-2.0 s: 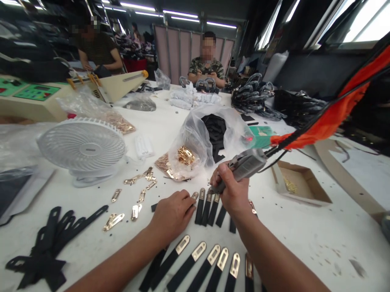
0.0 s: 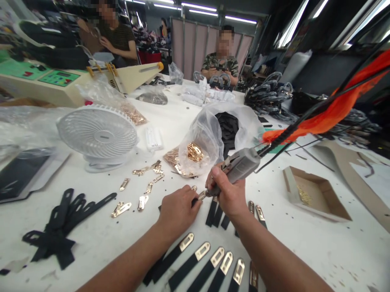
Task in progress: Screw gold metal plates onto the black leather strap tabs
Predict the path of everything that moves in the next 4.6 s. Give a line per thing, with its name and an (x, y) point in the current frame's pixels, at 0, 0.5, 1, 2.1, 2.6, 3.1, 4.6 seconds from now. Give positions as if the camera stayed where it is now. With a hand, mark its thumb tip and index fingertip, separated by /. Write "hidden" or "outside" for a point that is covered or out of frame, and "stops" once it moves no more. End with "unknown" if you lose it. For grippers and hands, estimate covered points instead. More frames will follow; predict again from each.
grey electric screwdriver: (238, 167) (226, 169) (216, 170) (273, 163) (268, 161) (275, 161) (267, 165)
black strap tab with gold plate: (211, 213) (211, 213) (211, 213) (211, 213) (211, 213) (214, 204) (213, 199)
left hand: (197, 200)/(195, 203) (198, 200)/(195, 202) (197, 200)/(198, 198) (195, 195)/(193, 197) (213, 197)/(213, 195) (215, 199)/(216, 193) (212, 201)/(210, 202)
right hand: (213, 168)/(214, 180) (203, 171)/(206, 181) (190, 178)/(199, 186) (249, 161)/(248, 171) (248, 158)/(246, 166) (253, 157)/(251, 168) (245, 163)/(241, 172)

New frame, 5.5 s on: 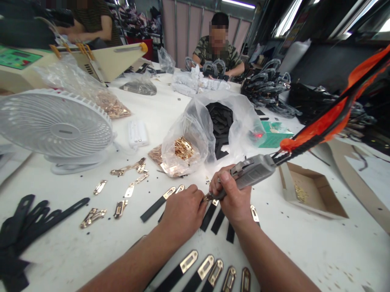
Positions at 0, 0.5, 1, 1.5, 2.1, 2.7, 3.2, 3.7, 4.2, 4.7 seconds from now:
grey electric screwdriver: (249, 173) (232, 172) (239, 170) (282, 162) (272, 163) (300, 164) (291, 161) (288, 162) (290, 164) (290, 165)
black strap tab with gold plate: (206, 199) (204, 197) (206, 200) (198, 196) (199, 195) (213, 183) stops
left hand: (205, 200)/(201, 205) (205, 200)/(206, 199) (204, 200)/(202, 203) (197, 197)/(195, 199) (206, 197)/(203, 198) (222, 188)/(220, 181) (219, 186)/(219, 189) (215, 186)/(214, 191) stops
right hand: (220, 173)/(221, 182) (204, 180)/(212, 187) (221, 175)/(219, 184) (261, 153)/(256, 163) (252, 155)/(243, 162) (284, 151)/(264, 161) (274, 153)/(257, 163) (267, 158)/(253, 167) (267, 160)/(252, 167) (262, 161)/(251, 169)

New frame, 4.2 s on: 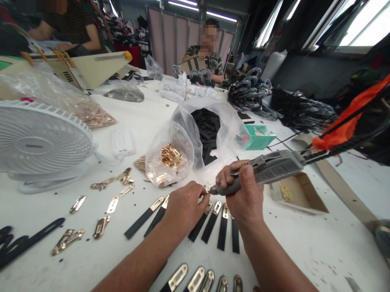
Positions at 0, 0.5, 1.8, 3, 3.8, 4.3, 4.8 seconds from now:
grey electric screwdriver: (267, 170) (267, 171) (268, 173) (260, 179) (244, 185) (225, 182) (246, 175)
black strap tab with gold plate: (200, 222) (200, 222) (200, 222) (206, 206) (205, 207) (202, 205) (206, 207)
left hand: (203, 195)/(202, 199) (204, 194)/(202, 199) (204, 197)/(205, 198) (203, 207)/(200, 210) (202, 208)/(200, 211) (202, 208)/(200, 206) (203, 207)/(198, 212)
right hand: (245, 167)/(235, 173) (241, 169)/(233, 176) (236, 172)/(230, 175) (233, 180)/(227, 183) (212, 188)/(215, 194) (197, 191)/(208, 199) (220, 180)/(221, 185)

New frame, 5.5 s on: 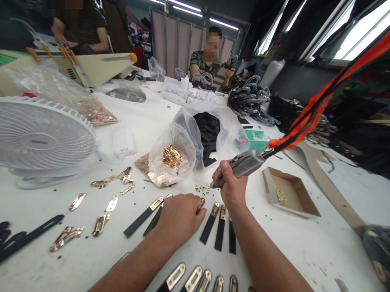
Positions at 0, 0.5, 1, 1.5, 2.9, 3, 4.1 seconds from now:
grey electric screwdriver: (243, 166) (263, 174) (273, 183) (274, 184) (276, 184) (277, 184) (257, 188)
black strap tab with gold plate: (210, 223) (210, 223) (210, 223) (210, 223) (210, 223) (210, 223) (213, 213)
left hand: (199, 208)/(195, 216) (205, 204)/(201, 203) (207, 205)/(208, 206) (205, 204)/(206, 208) (208, 206)/(205, 205) (210, 209)/(205, 206) (211, 214)/(207, 217)
right hand: (223, 160)/(224, 169) (238, 167)/(237, 177) (250, 175)/(244, 182) (249, 177)/(244, 186) (249, 177)/(243, 186) (250, 177)/(244, 185) (230, 186)/(231, 193)

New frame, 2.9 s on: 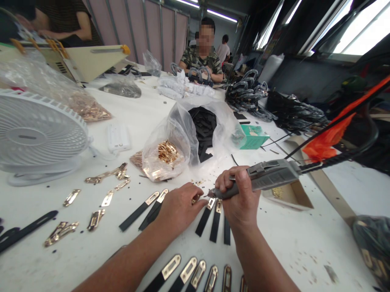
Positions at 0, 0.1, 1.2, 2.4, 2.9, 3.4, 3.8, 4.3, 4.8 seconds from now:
grey electric screwdriver: (266, 176) (267, 176) (249, 181) (241, 180) (261, 183) (271, 186) (272, 187) (272, 187) (281, 186)
black strap tab with gold plate: (205, 217) (205, 217) (208, 207) (209, 205) stops
left hand: (203, 201)/(200, 200) (205, 203)/(200, 201) (206, 208)/(202, 211) (206, 207)/(205, 207) (207, 207)/(203, 210) (212, 209)/(206, 213) (212, 209)/(206, 214) (211, 208)/(207, 212) (213, 213)/(207, 213)
right hand: (240, 170)/(235, 179) (241, 170)/(236, 178) (223, 179)/(224, 187) (215, 186)/(219, 193) (233, 188)/(231, 189) (244, 186)/(241, 190) (245, 187)/(242, 193) (244, 187)/(239, 193) (251, 184)/(248, 189)

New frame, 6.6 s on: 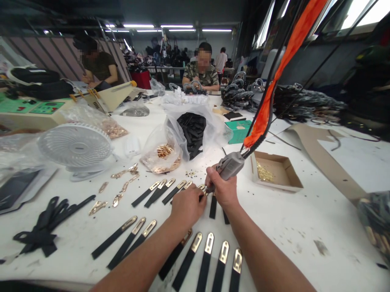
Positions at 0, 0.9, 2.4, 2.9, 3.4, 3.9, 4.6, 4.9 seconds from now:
grey electric screwdriver: (228, 167) (217, 164) (234, 158) (244, 163) (275, 168) (261, 170) stops
black strap tab with gold plate: (203, 193) (203, 194) (195, 204) (195, 204) (195, 204) hidden hidden hidden
right hand: (206, 169)/(210, 176) (197, 172)/(204, 179) (221, 153)/(221, 151) (228, 156)/(228, 155) (257, 160)/(253, 164) (241, 165)/(239, 168) stops

